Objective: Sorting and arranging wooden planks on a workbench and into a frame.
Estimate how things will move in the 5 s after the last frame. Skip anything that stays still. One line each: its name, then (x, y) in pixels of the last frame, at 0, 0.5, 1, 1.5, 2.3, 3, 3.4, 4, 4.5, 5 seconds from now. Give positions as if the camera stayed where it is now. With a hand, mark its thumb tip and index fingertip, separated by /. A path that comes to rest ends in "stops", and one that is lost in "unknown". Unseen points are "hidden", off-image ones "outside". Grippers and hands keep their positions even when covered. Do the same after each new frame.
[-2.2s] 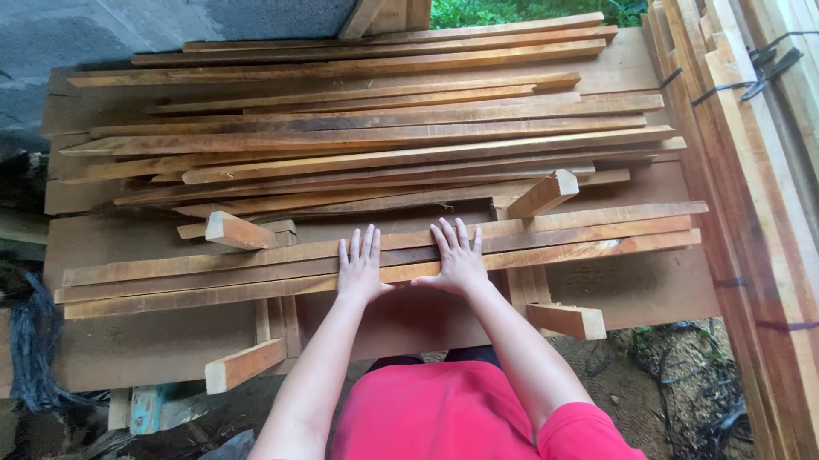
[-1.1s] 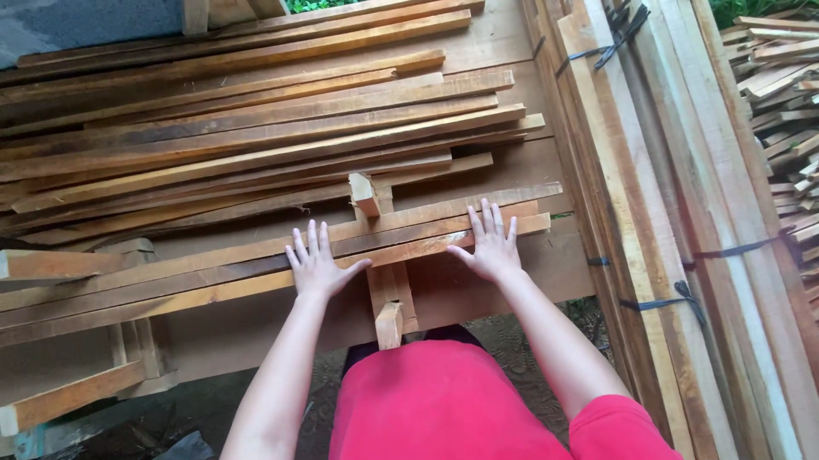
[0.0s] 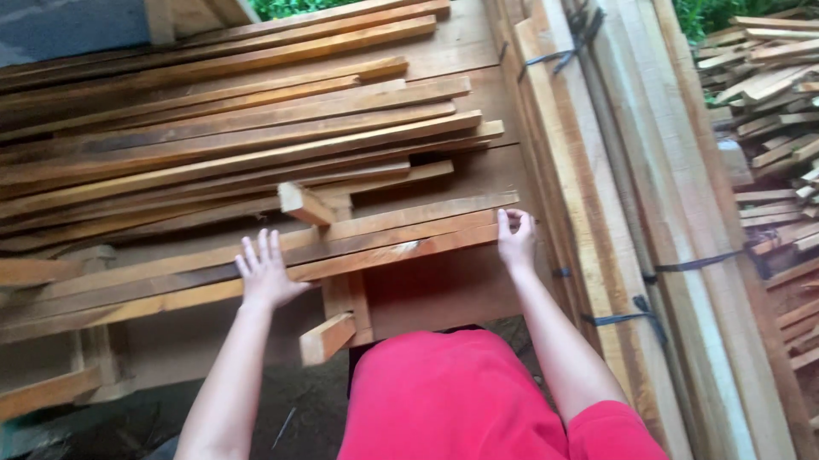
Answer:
orange plank with white scuff: (220, 291) (209, 302) (208, 303) (220, 299) (223, 297) (234, 297) (233, 296) (223, 299) (214, 299) (212, 301)
left hand: (307, 289)/(274, 232) (319, 290)/(268, 240) (306, 254)/(266, 242) stops
right hand: (497, 214)/(505, 214) (487, 231)/(481, 232) (487, 229)/(470, 237) (500, 222)/(492, 227) (482, 260)/(486, 233) (504, 251)/(500, 233) (504, 211)/(499, 220) (490, 215)/(480, 218) (477, 220)/(472, 224) (461, 222)/(459, 233)

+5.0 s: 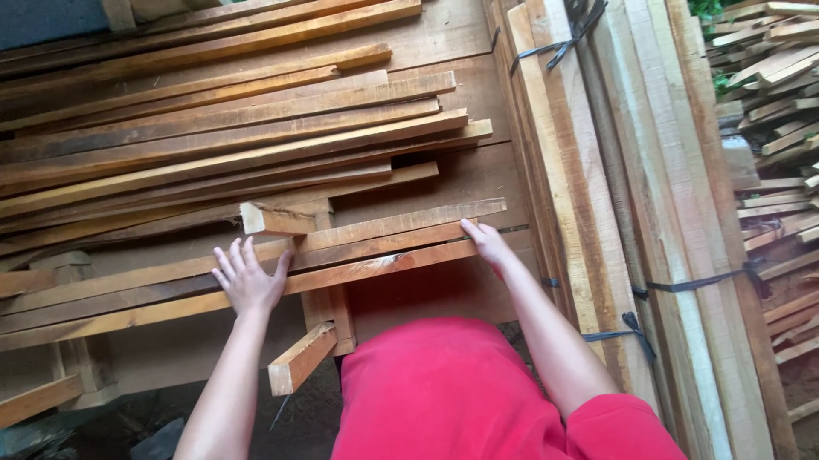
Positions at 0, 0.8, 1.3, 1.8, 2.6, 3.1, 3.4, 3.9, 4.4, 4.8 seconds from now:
left hand: (292, 256)/(251, 238) (281, 252)/(254, 242) (276, 249)/(252, 240) (276, 250)/(253, 240) (278, 251)/(257, 245) (278, 249)/(255, 239) (280, 251)/(256, 241) (279, 253)/(258, 245) (282, 251)/(256, 242) (303, 257)/(266, 242)
right hand: (458, 223)/(457, 232) (462, 222)/(463, 231) (464, 220)/(463, 228) (466, 221)/(465, 229) (495, 187)/(485, 195) (504, 199)/(486, 226) (495, 204)/(481, 228) (484, 201)/(477, 205) stops

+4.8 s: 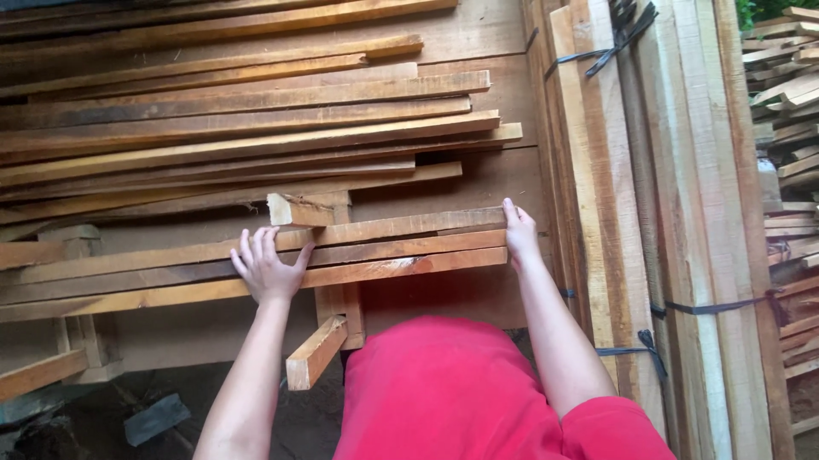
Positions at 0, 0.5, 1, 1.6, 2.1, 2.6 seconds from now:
left hand: (315, 248)/(277, 231) (302, 242)/(274, 230) (300, 242)/(276, 232) (299, 243)/(279, 235) (296, 237)/(284, 232) (300, 230)/(287, 220)
right hand: (503, 199)/(495, 208) (492, 208)/(479, 205) (491, 205)/(479, 208) (486, 209)/(502, 201) (458, 225)/(472, 211) (474, 212)/(480, 205)

